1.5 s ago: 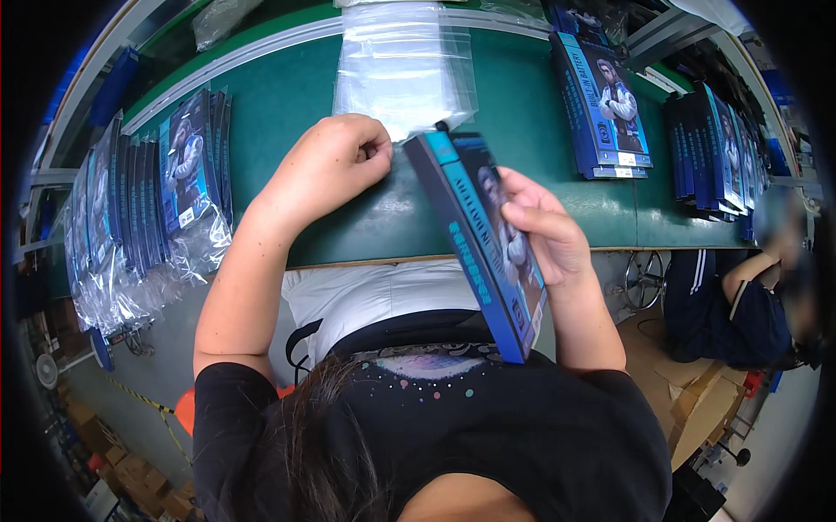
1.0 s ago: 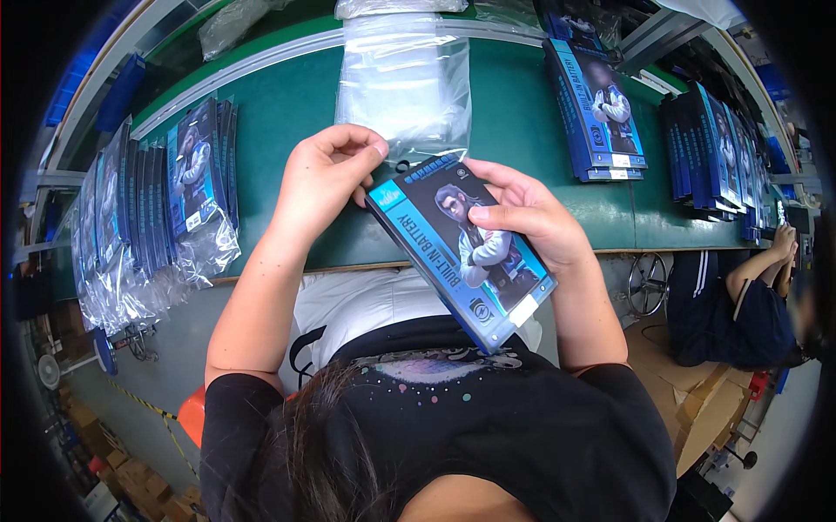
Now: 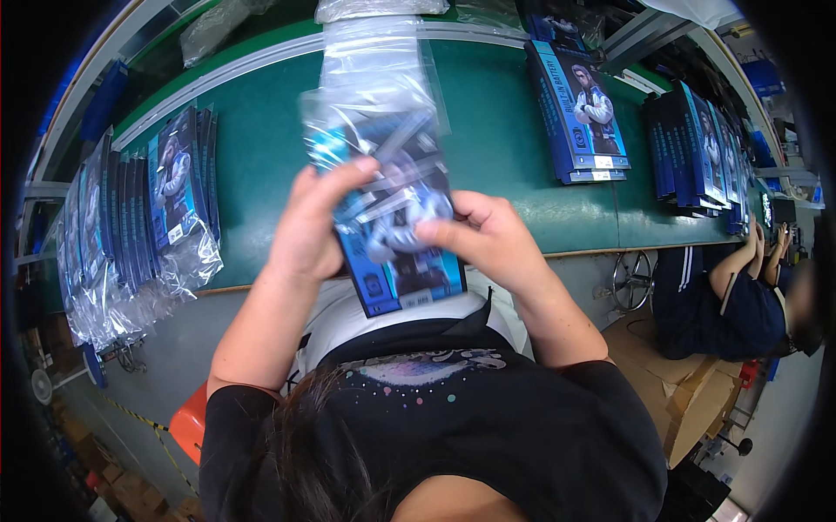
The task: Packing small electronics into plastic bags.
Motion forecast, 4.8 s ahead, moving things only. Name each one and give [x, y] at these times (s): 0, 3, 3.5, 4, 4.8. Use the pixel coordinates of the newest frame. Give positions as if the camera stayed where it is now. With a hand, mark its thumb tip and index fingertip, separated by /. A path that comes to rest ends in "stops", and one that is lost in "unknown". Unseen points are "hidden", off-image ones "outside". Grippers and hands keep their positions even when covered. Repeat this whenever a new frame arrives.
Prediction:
blue battery box: [392, 215] hidden hidden hidden [163, 162]
clear plastic bag: [376, 163] hidden hidden hidden [173, 212]
left hand: [361, 152]/[380, 142] [303, 173]/[294, 144] [308, 169]/[296, 140] [302, 174]/[290, 145] [345, 146]/[363, 133]

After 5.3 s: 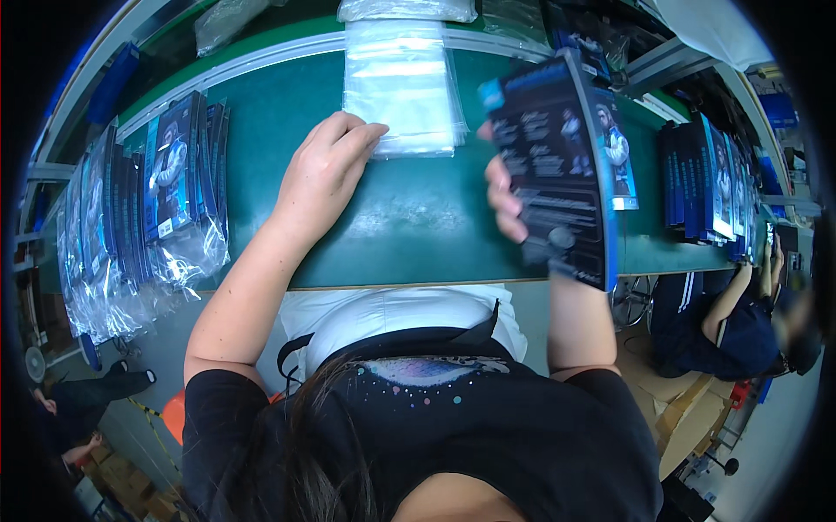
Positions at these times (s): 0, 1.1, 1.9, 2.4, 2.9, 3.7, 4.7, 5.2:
blue battery box: [551, 170] [435, 231] [439, 236] [393, 194] [483, 212] [151, 181] stops
blue battery box: [614, 150] [614, 150] [614, 150] [614, 150] [614, 150] [600, 113] [433, 249] [435, 230]
clear plastic bag: [400, 94] [417, 100] [415, 128] [354, 143] [478, 221] [160, 181] stops
left hand: [370, 150]/[382, 130] [359, 168]/[381, 148] [365, 201]/[385, 185] [331, 116]/[368, 114] [370, 189]/[447, 214] [290, 159]/[282, 114] [355, 161]/[363, 149] [360, 165]/[378, 144]
right hand: [597, 133]/[488, 131] [447, 197]/[458, 151] [453, 204]/[459, 179] [443, 313]/[452, 176] [429, 310]/[401, 300] [571, 131]/[623, 110] [443, 206]/[415, 163] [438, 203]/[460, 149]

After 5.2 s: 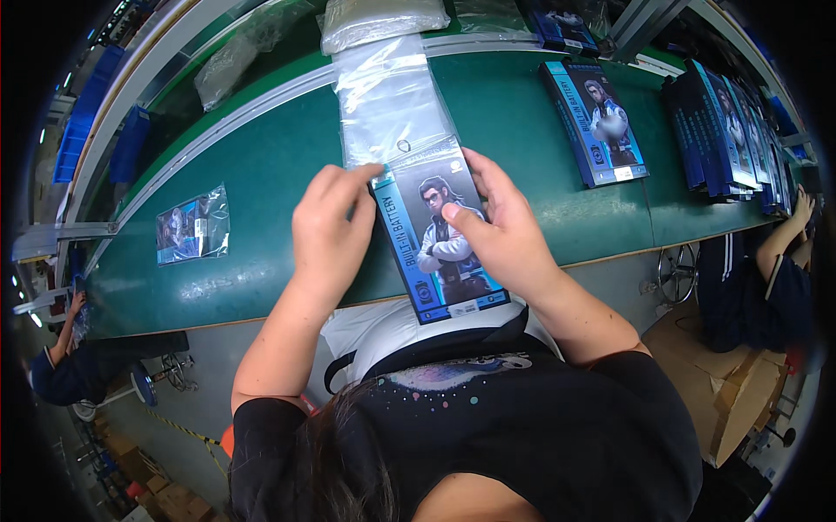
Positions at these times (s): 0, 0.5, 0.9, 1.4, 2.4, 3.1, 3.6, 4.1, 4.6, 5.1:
blue battery box: [441, 235] [404, 233] [490, 156] [162, 162] [174, 226] [204, 209] stops
blue battery box: [598, 123] [598, 123] [598, 123] [598, 123] [598, 123] [556, 121] [549, 157] [434, 224] [443, 203] [430, 227]
clear plastic bag: [395, 117] [367, 166] [493, 177] [176, 186] [194, 265] [206, 236] stops
clear plastic bag: hidden hidden [388, 113] [388, 113] [388, 113] [388, 113] [387, 112] [388, 103] [394, 116] [390, 133]
left hand: [364, 188]/[375, 166] [365, 182]/[374, 163] [416, 235]/[459, 218] [157, 190]/[155, 172] [198, 225]/[158, 234] [352, 187]/[365, 157] [357, 159]/[364, 143] [349, 166]/[354, 153] [368, 179]/[381, 152] [376, 149]/[400, 141]
right hand: [443, 208]/[455, 153] [436, 255]/[428, 206] [532, 188]/[516, 149] [417, 256]/[391, 204] [447, 216]/[434, 190] [542, 145]/[580, 94] [568, 121]/[491, 119] [430, 183]/[406, 152] [444, 164]/[455, 137] [441, 207]/[445, 177]

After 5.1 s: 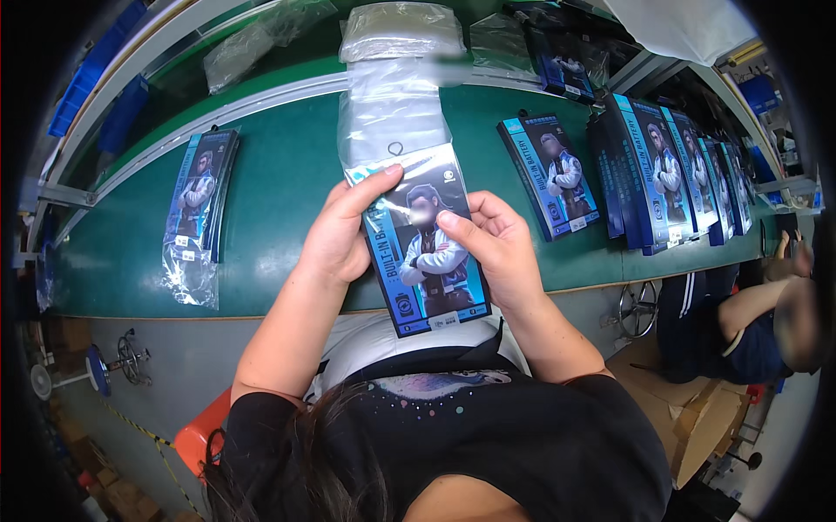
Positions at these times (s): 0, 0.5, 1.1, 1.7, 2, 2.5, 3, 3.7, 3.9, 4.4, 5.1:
blue battery box: [422, 245] [510, 175] [406, 197] [242, 157] [186, 190] stops
blue battery box: [551, 176] [551, 176] [551, 176] [537, 171] [534, 170] [545, 184] [432, 265] [435, 232] [436, 229] [446, 231] [445, 231]
clear plastic bag: [398, 150] [526, 194] [394, 233] [246, 188] [184, 217] [188, 222] stops
clear plastic bag: hidden [398, 134] [398, 134] [398, 134] [398, 134] [399, 119] [394, 127] [400, 121] [400, 127] [417, 142] [423, 155]
left hand: [387, 164]/[408, 160] [453, 263]/[481, 248] [341, 203]/[373, 197] [206, 190]/[202, 156] [211, 204]/[187, 177] [378, 193]/[391, 183] [371, 180]/[379, 161] [358, 186]/[370, 167] [368, 200]/[376, 165] [402, 175]/[397, 186] [423, 189]/[425, 167]
right hand: [441, 228]/[446, 201] [585, 207]/[584, 181] [568, 124]/[576, 103] [509, 183]/[554, 141] [508, 180]/[550, 138] [548, 171]/[569, 131] [450, 222]/[423, 190] [446, 208]/[456, 161] [449, 203]/[455, 165] [469, 212]/[472, 173] [481, 219]/[480, 204]

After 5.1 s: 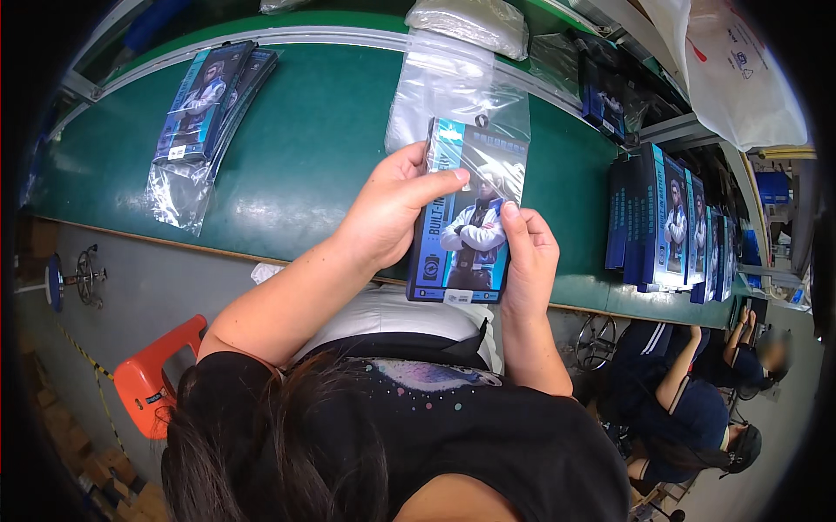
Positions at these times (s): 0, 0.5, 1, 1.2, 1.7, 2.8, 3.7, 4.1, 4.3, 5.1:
blue battery box: [468, 215] [546, 128] [540, 171] [478, 197] [468, 208] [183, 101] stops
blue battery box: hidden hidden hidden hidden [638, 214] [575, 189] [456, 251] [445, 248] [446, 235] [397, 184]
bunch of blue battery boxes: [653, 215] [653, 215] [653, 215] [653, 215] [653, 215] [627, 218] stops
clear plastic bag: [464, 137] [555, 156] [451, 259] [445, 217] [436, 219] [179, 131] stops
clear plastic bag: hidden [437, 107] [437, 107] [437, 107] [437, 107] [437, 107] [446, 107] [441, 104] [444, 106] [388, 138]
left hand: [461, 168]/[464, 148] [506, 269]/[522, 213] [431, 164]/[477, 187] [423, 170]/[468, 186] [388, 174]/[449, 192] [380, 154]/[407, 139] [402, 142]/[406, 131] [382, 139]/[386, 135] [381, 149]/[389, 145] [370, 116]/[394, 118]
right hand: [500, 215]/[499, 200] [603, 220]/[639, 186] [481, 225]/[466, 151] [596, 145]/[582, 124] [544, 175]/[530, 170] [539, 199]/[574, 156] [494, 196]/[452, 176] [471, 188]/[447, 166] [469, 192]/[458, 169] [421, 275]/[449, 164]

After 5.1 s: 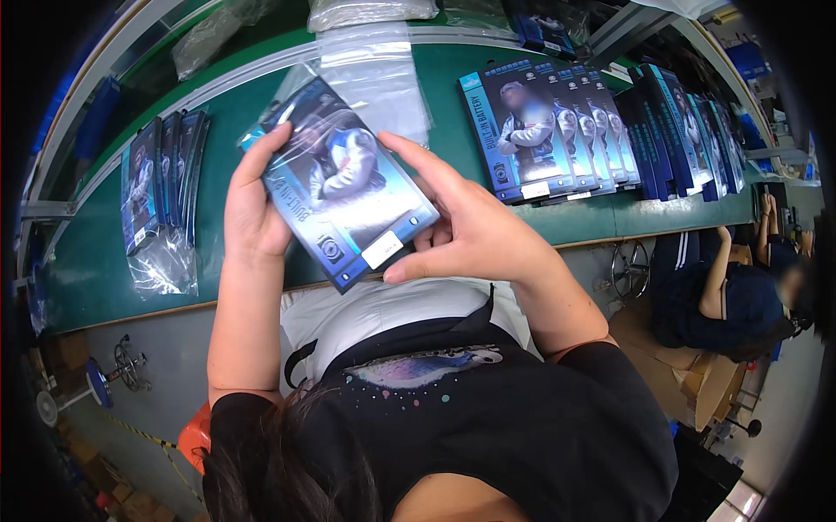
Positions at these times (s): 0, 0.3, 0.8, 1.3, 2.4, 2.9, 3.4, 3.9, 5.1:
blue battery box: [342, 183] [449, 109] [127, 142] [137, 186] stops
blue battery box: [517, 130] [517, 130] [517, 130] [547, 107] [377, 265] [405, 241] [401, 204] [397, 206] [312, 117]
clear plastic bag: [320, 144] [455, 149] [138, 176] [146, 214] stops
clear plastic bag: [379, 78] [379, 78] [379, 78] [379, 78] [371, 97] [371, 90] [370, 79] [374, 99] [316, 83]
left hand: [294, 132]/[321, 123] [362, 199]/[414, 195] [143, 191]/[119, 162] [293, 167]/[303, 126] [339, 141]/[342, 131] [337, 133]/[337, 123] [318, 141]/[327, 129] [323, 163]/[330, 149] [319, 186]/[346, 185]
right hand: [392, 261]/[386, 144] [454, 183]/[467, 118] [419, 159]/[447, 74] [526, 128]/[554, 60] [373, 271]/[368, 172] [416, 184]/[380, 160] [406, 160]/[404, 129] [409, 162]/[416, 144] [382, 167]/[352, 77]

